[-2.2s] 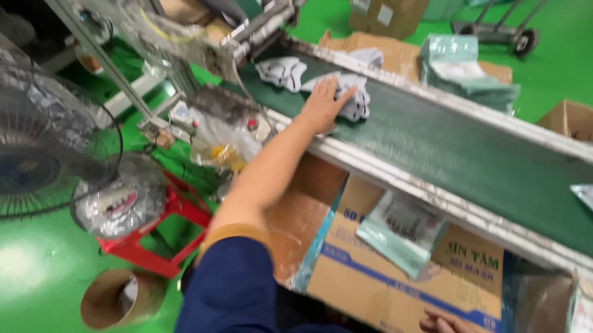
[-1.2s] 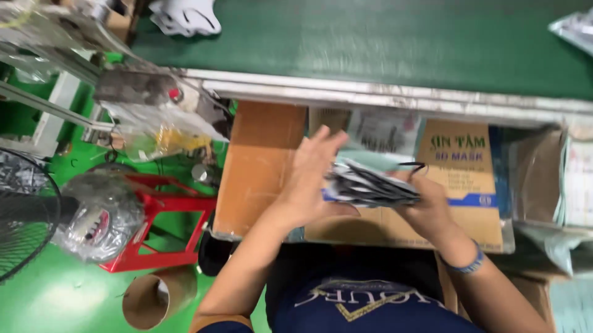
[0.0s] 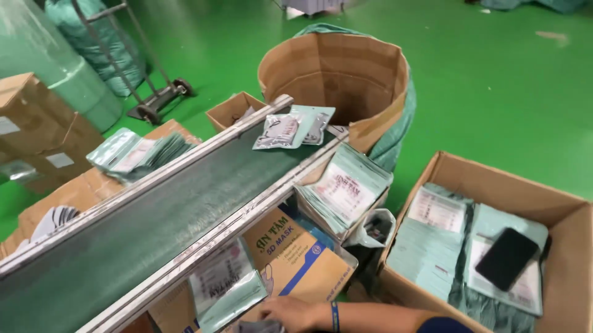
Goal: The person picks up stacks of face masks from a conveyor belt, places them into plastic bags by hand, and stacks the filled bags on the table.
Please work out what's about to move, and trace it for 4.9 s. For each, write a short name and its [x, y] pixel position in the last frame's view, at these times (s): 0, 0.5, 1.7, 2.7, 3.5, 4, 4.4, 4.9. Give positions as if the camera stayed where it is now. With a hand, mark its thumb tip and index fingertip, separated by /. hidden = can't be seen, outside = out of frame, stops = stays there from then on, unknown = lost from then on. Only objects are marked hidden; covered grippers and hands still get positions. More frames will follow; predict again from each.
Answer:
stack of grey face masks: [259, 327] hidden outside outside [288, 279] [254, 138] stops
mint plastic mask bag: [225, 282] [225, 282] [192, 312] outside [244, 286] [214, 155] stops
stack of grey face masks: outside outside outside outside outside outside [11, 271] outside
right hand: outside/[261, 326] outside/[236, 331] [197, 330]/outside outside [237, 268]/[240, 264] unknown

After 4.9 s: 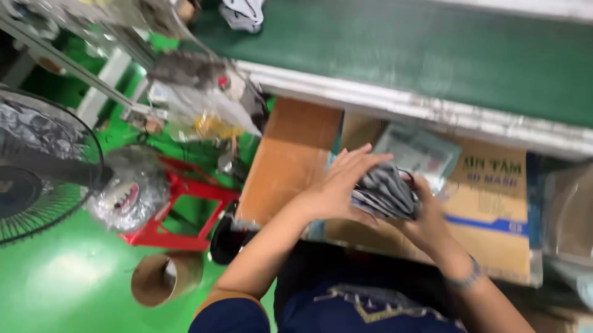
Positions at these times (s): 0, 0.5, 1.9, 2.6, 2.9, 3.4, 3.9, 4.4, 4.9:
stack of grey face masks: [385, 191] [369, 206] [368, 237] [370, 216] [373, 189] [414, 256] [403, 273] [405, 267] outside
mint plastic mask bag: [417, 159] [417, 159] [407, 152] [415, 185] [432, 176] [414, 254] [402, 268] [404, 262] outside
left hand: [373, 215]/[375, 147] [360, 214]/[361, 186] [362, 232]/[368, 199] [359, 220]/[372, 205] [365, 191]/[368, 179] [400, 263]/[412, 252] [389, 254]/[389, 235] [388, 256]/[387, 252] [386, 193]/[385, 174]
right hand: [390, 209]/[403, 180] [373, 227]/[380, 188] [397, 197]/[397, 189] [398, 181]/[387, 178] [378, 197]/[381, 172] [385, 276]/[379, 230] [406, 254]/[405, 247] [431, 259]/[425, 251] outside

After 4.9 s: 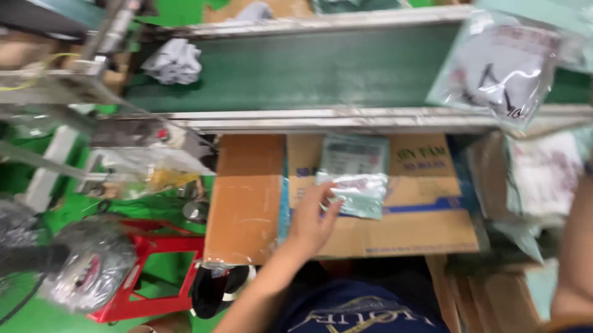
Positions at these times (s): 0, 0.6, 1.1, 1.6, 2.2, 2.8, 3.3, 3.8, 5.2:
stack of grey face masks: [498, 79] outside outside outside outside outside hidden hidden hidden
mint plastic mask bag: [500, 67] outside outside outside outside outside hidden hidden hidden
stack of grey face masks: [173, 62] [173, 62] [173, 62] [173, 62] [173, 62] [173, 62] [173, 62] [173, 62] [226, 50]
stack of mint plastic mask bags: [547, 176] [552, 155] [590, 153] [590, 151] outside [375, 188] [363, 199] [364, 205] [351, 158]
left hand: [335, 201]/[330, 184] [309, 219]/[308, 212] [519, 206]/[535, 183] [504, 167]/[520, 173] [551, 143]/[586, 142] [324, 173]/[352, 171] [341, 183]/[339, 180] [127, 168]/[115, 163] [236, 53]/[239, 42]
right hand: [559, 61]/[559, 67] outside outside outside outside [401, 203]/[410, 185] [374, 181]/[382, 174] [394, 191]/[389, 175] [424, 181]/[421, 179]

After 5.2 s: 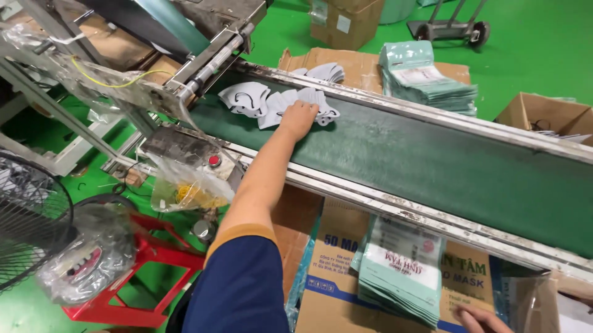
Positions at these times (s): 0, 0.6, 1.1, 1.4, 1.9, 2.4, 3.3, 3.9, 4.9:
stack of grey face masks: [301, 107] [335, 242] outside outside [314, 322] outside outside [400, 304] outside
mint plastic mask bag: [403, 262] [403, 262] [403, 262] [403, 262] [403, 262] [403, 262] [404, 281] [396, 302] outside
left hand: [311, 114]/[317, 106] [316, 270]/[304, 225] outside/[310, 332] outside/[302, 317] [304, 311]/[304, 285] outside/[318, 305] outside/[372, 320] [367, 314]/[379, 303] [395, 322]/[385, 307]
right hand: [465, 309]/[461, 305] [342, 274]/[343, 256] [353, 332]/[332, 327] outside/[335, 329] [323, 316]/[320, 289] outside/[356, 312] [412, 301]/[399, 290] outside/[369, 319] [453, 320]/[448, 318]

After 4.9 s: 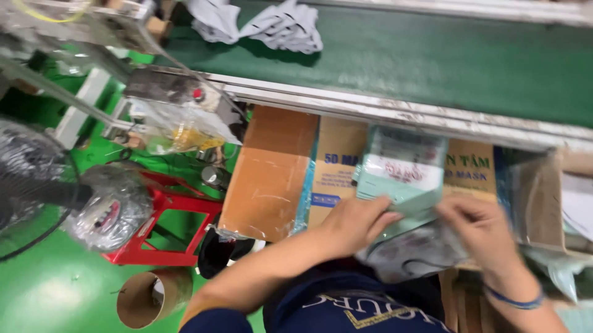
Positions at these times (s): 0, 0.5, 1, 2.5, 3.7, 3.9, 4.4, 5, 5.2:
stack of grey face masks: [412, 252] outside stops
mint plastic mask bag: [412, 242] outside stops
stack of grey face masks: [284, 28] [287, 12] [340, 37] [341, 229] [401, 254] [378, 218] [394, 202] [439, 278] [413, 271]
mint plastic mask bag: [403, 168] [403, 168] [403, 168] [403, 168] [432, 193] [429, 215] [416, 188] [437, 269] [412, 261]
left hand: [394, 215]/[384, 205] [286, 27]/outside [340, 62]/[329, 36] [314, 288]/[326, 203] [378, 247]/[386, 234] [362, 214]/[371, 201] [384, 208]/[390, 200] [397, 262]/[397, 252] [393, 247]/[395, 230]
right hand: [451, 207]/[447, 207] [550, 176]/[539, 178] [387, 167]/[411, 124] [337, 251]/[334, 235] [412, 192]/[403, 188] [416, 201]/[406, 190] [393, 214]/[396, 187] [415, 247]/[413, 239] [414, 241]/[413, 239]

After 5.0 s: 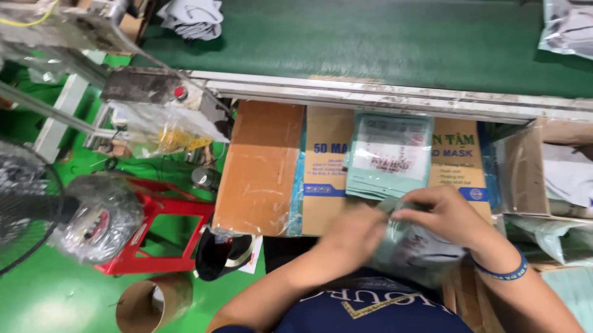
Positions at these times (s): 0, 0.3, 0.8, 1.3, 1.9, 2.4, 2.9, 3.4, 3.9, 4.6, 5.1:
stack of grey face masks: [422, 248] [397, 244] [395, 234] [486, 66] stops
mint plastic mask bag: [419, 240] [395, 235] [395, 219] [485, 62] stops
stack of grey face masks: [192, 19] [192, 19] [192, 19] [257, 11] [308, 33] [302, 178] [306, 202] [305, 218] [389, 236] [368, 169] [406, 265]
mint plastic mask bag: [390, 153] [390, 153] [390, 153] [390, 153] [390, 153] [390, 153] [390, 153] [390, 153] [394, 153] [403, 164] [401, 259]
left hand: [382, 238]/[382, 229] [376, 223]/[376, 207] [378, 202]/[378, 195] [281, 45]/outside [303, 47]/[288, 20] [304, 208]/[279, 148] [295, 203]/[289, 179] [298, 207]/[295, 188] [375, 237]/[386, 211] [360, 183]/[359, 170] [392, 272]/[403, 260]
right hand: [398, 222]/[396, 215] [397, 217]/[395, 215] [425, 201]/[423, 182] [501, 118]/[504, 98] [389, 149]/[400, 119] [311, 195]/[306, 159] [314, 206]/[305, 183] [351, 212]/[347, 195] [395, 179]/[396, 175] [362, 190]/[365, 161] [376, 248]/[364, 211]

